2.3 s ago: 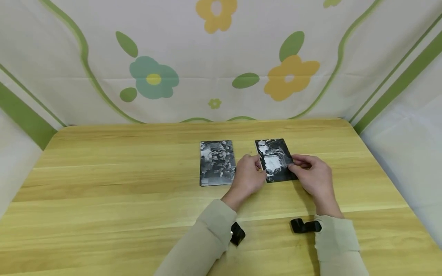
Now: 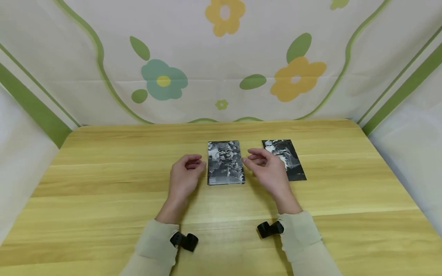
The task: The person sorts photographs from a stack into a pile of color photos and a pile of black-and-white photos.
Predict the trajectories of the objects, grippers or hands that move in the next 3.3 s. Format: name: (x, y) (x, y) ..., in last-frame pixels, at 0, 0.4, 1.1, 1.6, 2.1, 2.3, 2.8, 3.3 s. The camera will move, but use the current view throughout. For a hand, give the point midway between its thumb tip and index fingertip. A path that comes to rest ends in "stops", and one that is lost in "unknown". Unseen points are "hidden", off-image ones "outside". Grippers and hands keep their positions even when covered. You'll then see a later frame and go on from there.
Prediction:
black-and-white group photo: (225, 162) (225, 162) (225, 162) (224, 161) (224, 159) (224, 157) (223, 154) (235, 152)
left hand: (203, 161) (206, 162) (210, 164) (209, 162) (205, 159) (205, 157) (205, 154) (219, 152)
right hand: (246, 156) (242, 160) (239, 163) (238, 162) (237, 158) (237, 155) (239, 153) (252, 153)

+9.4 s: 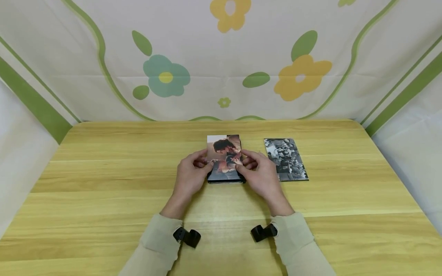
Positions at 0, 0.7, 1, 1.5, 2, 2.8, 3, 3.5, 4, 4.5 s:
color close-up photo of two faces: (225, 157) (223, 153) (210, 154) (172, 159) (168, 161) stops
left hand: (209, 158) (205, 152) (193, 153) (155, 160) (151, 162) (151, 162) (158, 157) (197, 161) (208, 164) (211, 162)
right hand: (238, 159) (238, 155) (224, 159) (187, 167) (182, 168) (183, 166) (191, 164) (236, 155) (243, 161) (240, 161)

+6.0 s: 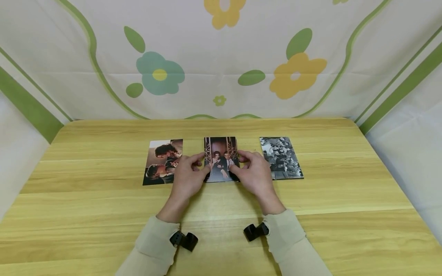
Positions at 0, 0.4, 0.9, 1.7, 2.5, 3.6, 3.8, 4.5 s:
color photo of two seated people: (222, 159) (222, 158) (220, 154) (207, 151) (161, 157) (163, 161) stops
left hand: (207, 160) (206, 160) (205, 155) (189, 152) (143, 160) (148, 165) (147, 164) (156, 156)
right hand: (233, 159) (234, 159) (234, 154) (223, 154) (174, 166) (176, 168) (174, 167) (190, 158)

